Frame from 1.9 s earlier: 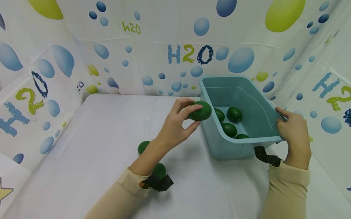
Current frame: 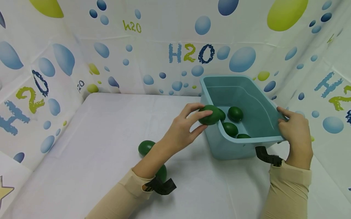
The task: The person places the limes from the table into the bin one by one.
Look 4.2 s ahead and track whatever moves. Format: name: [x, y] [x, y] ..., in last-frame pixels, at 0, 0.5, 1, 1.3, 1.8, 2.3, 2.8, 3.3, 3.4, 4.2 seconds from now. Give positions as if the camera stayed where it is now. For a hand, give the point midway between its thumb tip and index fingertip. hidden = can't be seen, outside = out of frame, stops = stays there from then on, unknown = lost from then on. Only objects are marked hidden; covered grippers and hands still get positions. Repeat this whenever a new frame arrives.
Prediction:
green lime: [209, 115] [211, 115] [218, 117] [220, 116] [226, 115] hidden hidden hidden hidden hidden
left hand: [205, 120] [207, 121] [214, 123] [215, 124] [218, 125] [218, 127] [203, 119] [179, 120] [176, 123] [160, 144]

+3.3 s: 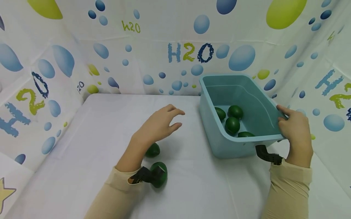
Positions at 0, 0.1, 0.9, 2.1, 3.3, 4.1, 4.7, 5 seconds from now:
green lime: [152, 150] [152, 150] [152, 150] [150, 148] [161, 132] [168, 116] [171, 114] [173, 110]
left hand: [179, 120] [176, 123] [160, 144] [153, 150] [159, 135] [167, 116] [170, 114] [170, 109]

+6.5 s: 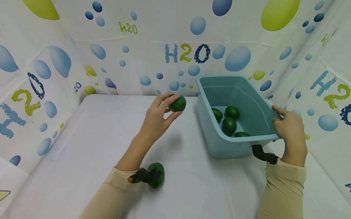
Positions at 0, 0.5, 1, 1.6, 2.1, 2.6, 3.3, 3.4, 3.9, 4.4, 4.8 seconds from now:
green lime: [177, 103] [182, 105] [188, 107] [201, 114] [205, 116] [207, 116] [209, 117] [209, 117] [211, 118] stops
left hand: [176, 105] [180, 108] [186, 111] [198, 119] [202, 122] unknown

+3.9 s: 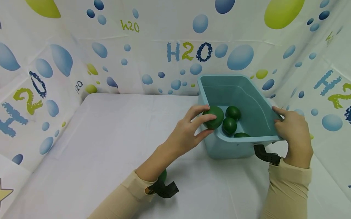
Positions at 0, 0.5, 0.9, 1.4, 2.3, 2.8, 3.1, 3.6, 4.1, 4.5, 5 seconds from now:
green lime: [213, 117] [215, 117] [216, 117] [219, 116] [225, 133] stops
left hand: [210, 125] [212, 125] [211, 125] [213, 126] [203, 122] [187, 125] [181, 135] [173, 149] [165, 160] [164, 163] [164, 170]

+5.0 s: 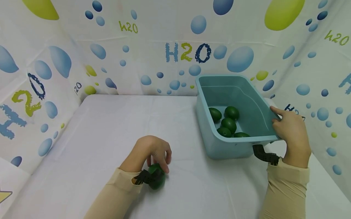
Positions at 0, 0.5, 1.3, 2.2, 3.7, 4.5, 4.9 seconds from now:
green lime: [156, 176] [155, 175] [158, 177] [165, 190] [189, 143] [191, 113] [196, 108]
left hand: [164, 169] [164, 169] [166, 169] [164, 182] [181, 141] [181, 110] [185, 105]

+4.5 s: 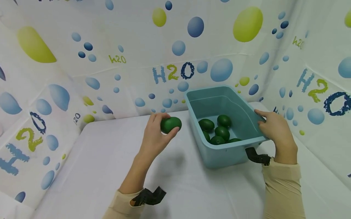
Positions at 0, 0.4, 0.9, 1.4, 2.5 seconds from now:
green lime: [171, 125] [174, 120] [180, 116] [188, 118] [201, 123]
left hand: [170, 123] [172, 118] [179, 113] [188, 116] [200, 123]

